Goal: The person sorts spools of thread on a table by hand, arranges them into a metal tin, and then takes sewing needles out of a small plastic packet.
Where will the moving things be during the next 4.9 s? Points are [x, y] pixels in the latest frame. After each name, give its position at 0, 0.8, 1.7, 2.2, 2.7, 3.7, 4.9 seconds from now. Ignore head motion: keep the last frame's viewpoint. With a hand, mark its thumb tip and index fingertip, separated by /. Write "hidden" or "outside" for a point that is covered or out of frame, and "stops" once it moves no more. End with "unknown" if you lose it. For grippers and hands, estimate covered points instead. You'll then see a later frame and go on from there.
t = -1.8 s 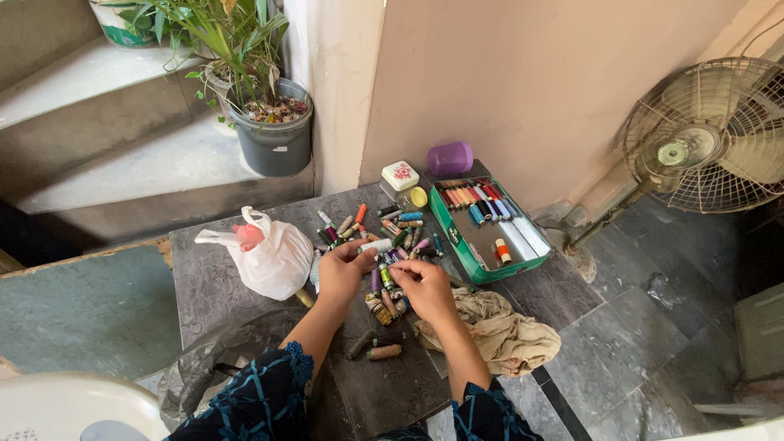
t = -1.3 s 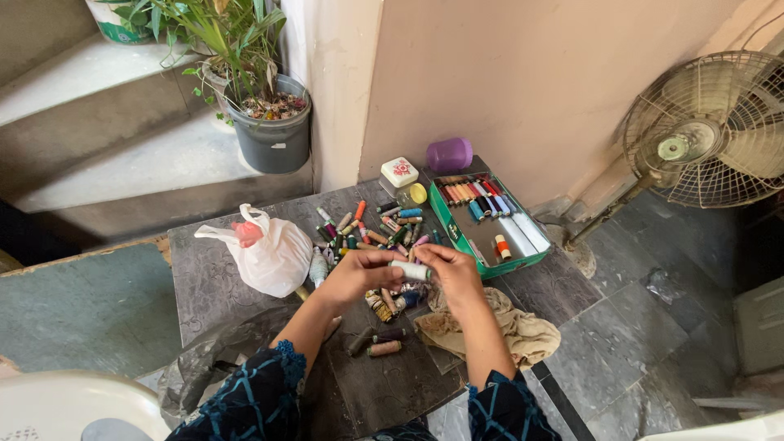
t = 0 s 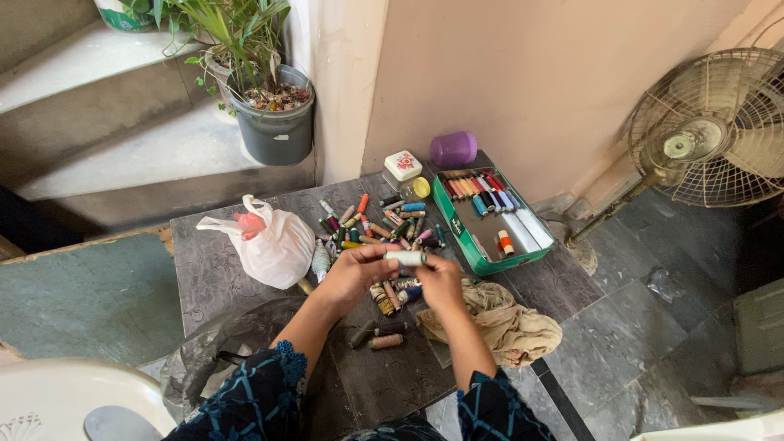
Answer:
white thread spool: [405, 258] [407, 279] [399, 275] [396, 251] [369, 207] [402, 253] [391, 242]
left hand: [390, 262]/[399, 250] [396, 280]/[404, 271] [390, 278]/[396, 267] [386, 255]/[392, 248] [359, 213]/[367, 201] [394, 257]/[392, 245] [379, 243]/[382, 237]
right hand: [412, 263]/[407, 255] [415, 258]/[416, 252] [407, 263]/[407, 257] [406, 265]/[407, 261] [402, 283]/[398, 275] [406, 258]/[403, 248] [399, 258]/[395, 259]

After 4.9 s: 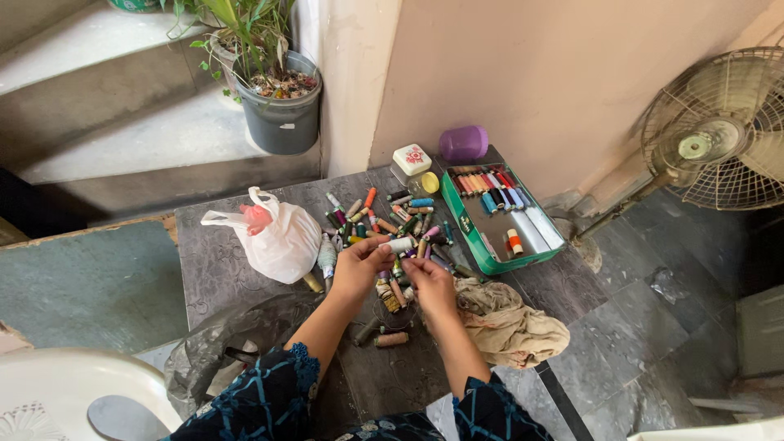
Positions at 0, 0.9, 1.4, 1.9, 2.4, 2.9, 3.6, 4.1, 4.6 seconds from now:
white thread spool: [398, 246] [411, 271] [393, 251] [408, 274] [404, 250] [394, 262] [409, 255] [391, 262] [411, 266]
left hand: [386, 247]/[389, 241] [397, 269]/[408, 260] [387, 255]/[389, 243] [399, 275]/[405, 264] [394, 254]/[398, 243] [391, 264]/[393, 254] [396, 257]/[403, 245] [386, 266]/[387, 254] [395, 265]/[403, 255]
right hand: [406, 263]/[401, 264] [418, 262]/[415, 258] [397, 265]/[397, 261] [418, 258]/[416, 249] [402, 268]/[400, 264] [403, 262]/[403, 256] [413, 262]/[410, 257] [404, 263]/[404, 257] [420, 270]/[410, 257]

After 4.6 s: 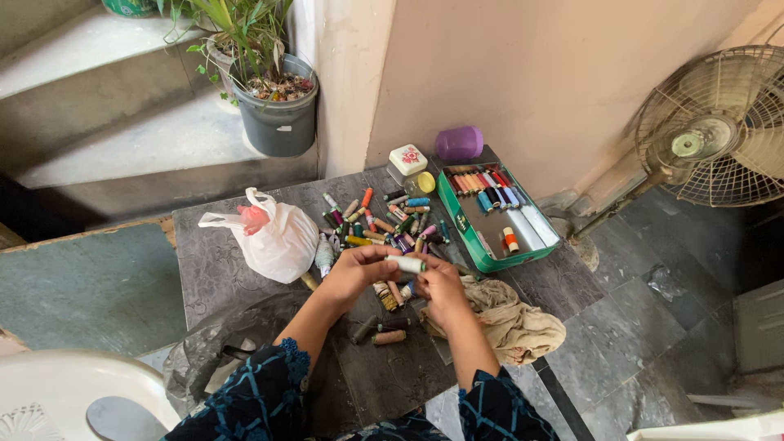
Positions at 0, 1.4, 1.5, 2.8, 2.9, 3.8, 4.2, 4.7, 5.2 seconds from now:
white thread spool: [408, 265] [408, 274] [410, 274] [486, 238] [494, 239] [491, 245] stops
dark purple thread spool: [394, 325] [394, 325] [394, 325] [394, 325] [394, 325] [394, 325] [394, 325] [394, 315] [393, 306]
dark olive thread spool: [365, 330] [365, 330] [365, 330] hidden hidden hidden hidden hidden [374, 277]
left hand: [392, 264]/[400, 254] [400, 273]/[407, 265] [401, 274]/[409, 265] [486, 249]/[484, 222] [492, 259]/[494, 224] [444, 273]/[449, 241] [395, 310]/[399, 283] [365, 328]/[370, 303] [375, 294]/[377, 264]
right hand: [416, 269]/[406, 257] [418, 262]/[414, 264] [423, 261]/[417, 265] [498, 241]/[497, 236] [502, 243]/[502, 233] [469, 257]/[471, 237] [407, 284]/[406, 276] [386, 337]/[386, 290] [414, 287]/[414, 265]

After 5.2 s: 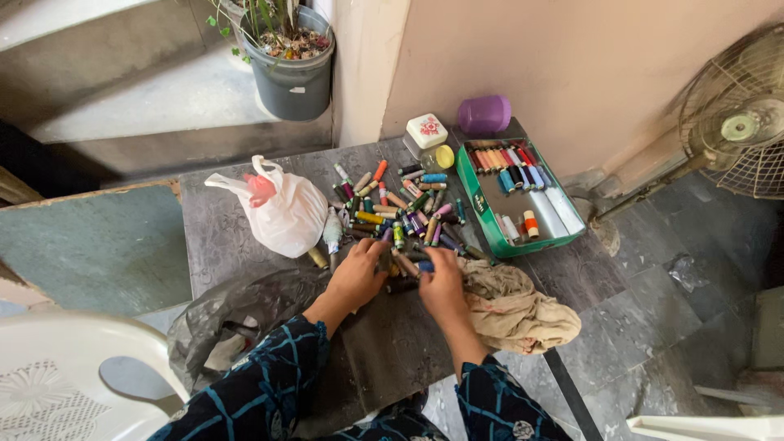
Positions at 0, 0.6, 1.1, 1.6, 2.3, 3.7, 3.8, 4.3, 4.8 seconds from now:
blue thread spool: hidden hidden hidden hidden [398, 216] [422, 204] [418, 202] [425, 192] [433, 186]
left hand: [384, 275]/[387, 244] [388, 263]/[385, 242] [372, 235]/[376, 211] [364, 237]/[364, 208] [364, 238]/[366, 208] [404, 205]/[409, 203] [401, 202]/[406, 199] [404, 193]/[411, 191] [440, 215]/[442, 204]
right hand: [425, 270]/[427, 247] [402, 243]/[396, 233] [392, 219]/[383, 208] [374, 225]/[376, 210] [398, 224]/[398, 214] [439, 228]/[428, 228] [437, 227]/[425, 224] [443, 223]/[451, 196] [441, 201]/[435, 188]

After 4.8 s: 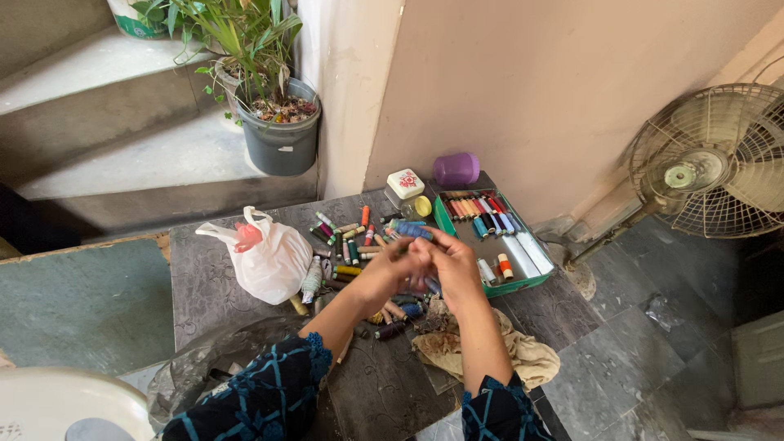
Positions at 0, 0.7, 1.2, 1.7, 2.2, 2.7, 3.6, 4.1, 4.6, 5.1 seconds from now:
blue thread spool: [414, 230] [454, 235] [420, 253] [390, 243] [402, 243] [402, 252] [400, 270] [409, 296] [385, 269] [384, 233]
left hand: [420, 255]/[422, 246] [348, 259]/[358, 263] [412, 262]/[419, 237] [387, 246]/[393, 234] [391, 240]/[398, 235] [394, 272]/[398, 276] [386, 254]/[393, 259] [396, 283]/[400, 287] [377, 263]/[376, 272] [370, 229]/[378, 236]
right hand: [421, 242]/[416, 232] [459, 245]/[456, 234] [428, 266]/[427, 257] [419, 264]/[418, 262] [404, 274]/[402, 272] [414, 273]/[415, 268] [412, 274]/[407, 266] [426, 261]/[423, 255] [421, 263]/[417, 254] [418, 294]/[409, 287]

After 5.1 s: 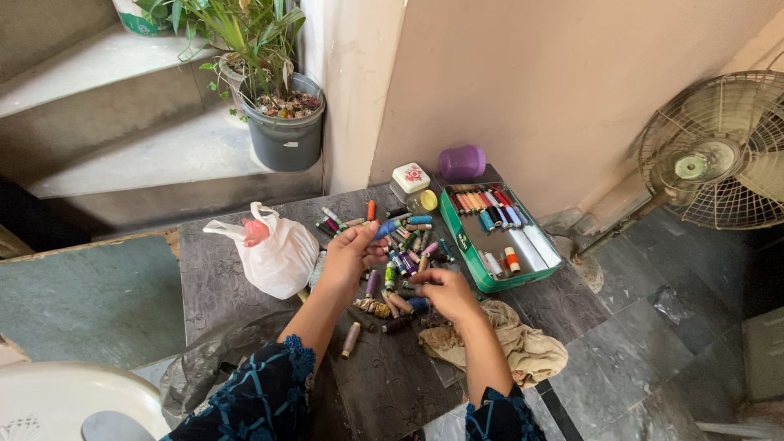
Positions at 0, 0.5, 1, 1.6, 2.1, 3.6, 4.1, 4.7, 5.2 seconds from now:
blue thread spool: [386, 229] [407, 243] [418, 249] [418, 260] [408, 287] [400, 239] [414, 278] [392, 258] [398, 255]
left hand: [372, 225]/[379, 232] [393, 233]/[397, 245] [408, 256]/[417, 239] [405, 262]/[417, 250] [395, 279]/[403, 282] [381, 239]/[392, 231] [392, 269]/[403, 269] [380, 260]/[384, 260] [393, 263]/[397, 248]
right hand: [420, 289]/[412, 282] [419, 255]/[419, 247] [418, 259]/[413, 265] [417, 263]/[413, 258] [419, 264]/[413, 260] [404, 273]/[397, 267] [422, 264]/[410, 248] [425, 260]/[416, 249] [414, 258]/[413, 245]

